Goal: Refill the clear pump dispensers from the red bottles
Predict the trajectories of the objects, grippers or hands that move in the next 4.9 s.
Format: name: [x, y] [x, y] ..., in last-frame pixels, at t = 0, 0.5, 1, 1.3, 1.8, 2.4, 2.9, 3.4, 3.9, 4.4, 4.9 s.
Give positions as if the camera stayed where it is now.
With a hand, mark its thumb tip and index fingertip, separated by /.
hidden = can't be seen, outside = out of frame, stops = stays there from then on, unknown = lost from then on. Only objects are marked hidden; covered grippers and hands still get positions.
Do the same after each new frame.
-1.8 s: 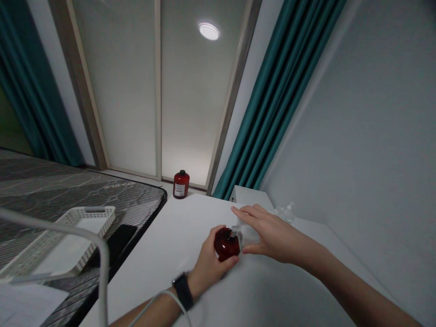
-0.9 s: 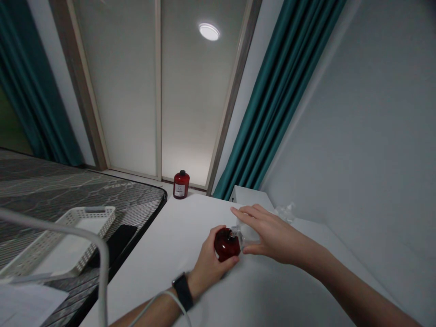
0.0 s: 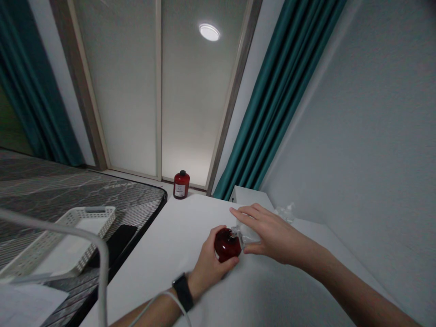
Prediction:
uncapped dark red bottle: [227, 245] [228, 245] [229, 248] [231, 247] [230, 245] [233, 234] [241, 230] stops
clear square dispenser bottle: [249, 233] [249, 233] [251, 235] [250, 228] [251, 238] [254, 234] [256, 208] [241, 194] [239, 196] [241, 198] [242, 198]
left hand: [236, 257]/[227, 228] [236, 257]/[227, 228] [239, 263]/[231, 231] [240, 266]/[231, 230] [238, 262]/[227, 224] [225, 233]/[232, 216] [236, 234]/[242, 215] [238, 191]/[237, 186] [235, 196]/[233, 188] [238, 204]/[238, 190] [237, 207]/[239, 185]
right hand: [243, 252]/[227, 212] [244, 252]/[227, 213] [249, 256]/[232, 212] [251, 237]/[249, 212] [249, 240]/[255, 227] [251, 239]/[260, 226] [252, 212]/[261, 202] [239, 202]/[246, 187] [247, 200]/[249, 186] [245, 205]/[244, 190] [247, 209]/[246, 193]

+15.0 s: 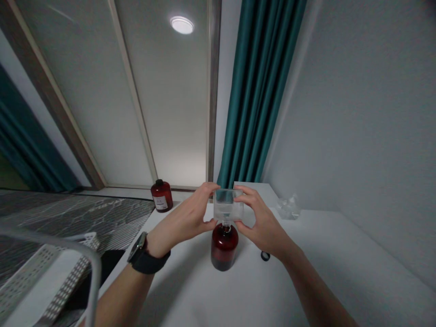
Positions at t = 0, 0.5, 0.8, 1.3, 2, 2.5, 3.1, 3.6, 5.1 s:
clear square dispenser bottle: [228, 205] [228, 205] [228, 205] [228, 205] [229, 205] [229, 205] [229, 205] [229, 204] [209, 206]
left hand: [216, 217]/[225, 191] [215, 217]/[224, 189] [215, 217]/[225, 190] [214, 217]/[225, 190] [216, 216]/[224, 188] [216, 216]/[223, 189] [216, 213]/[225, 189] [217, 214]/[225, 189] [206, 218]/[203, 194]

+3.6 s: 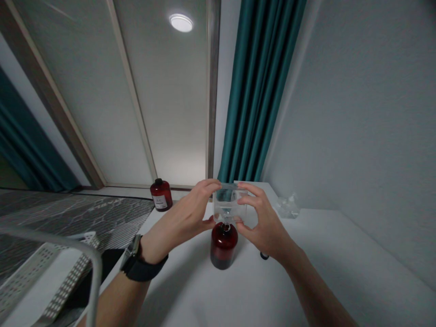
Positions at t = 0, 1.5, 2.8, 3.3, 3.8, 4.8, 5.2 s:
uncapped dark red bottle: [223, 246] [222, 248] [228, 267] stops
clear square dispenser bottle: [230, 203] [209, 205] [200, 227] [200, 227] [219, 219] [230, 223] [232, 225]
left hand: [217, 213]/[225, 188] [206, 218]/[203, 193] [194, 234]/[189, 218] [195, 237]/[187, 216] [213, 236]/[209, 204] [218, 239]/[225, 207] [219, 239]/[228, 213]
right hand: [242, 216]/[236, 204] [229, 252]/[237, 220] [227, 275]/[233, 234] [244, 256]/[242, 230] [253, 234]/[248, 215] [243, 234]/[244, 203] [244, 239]/[245, 206]

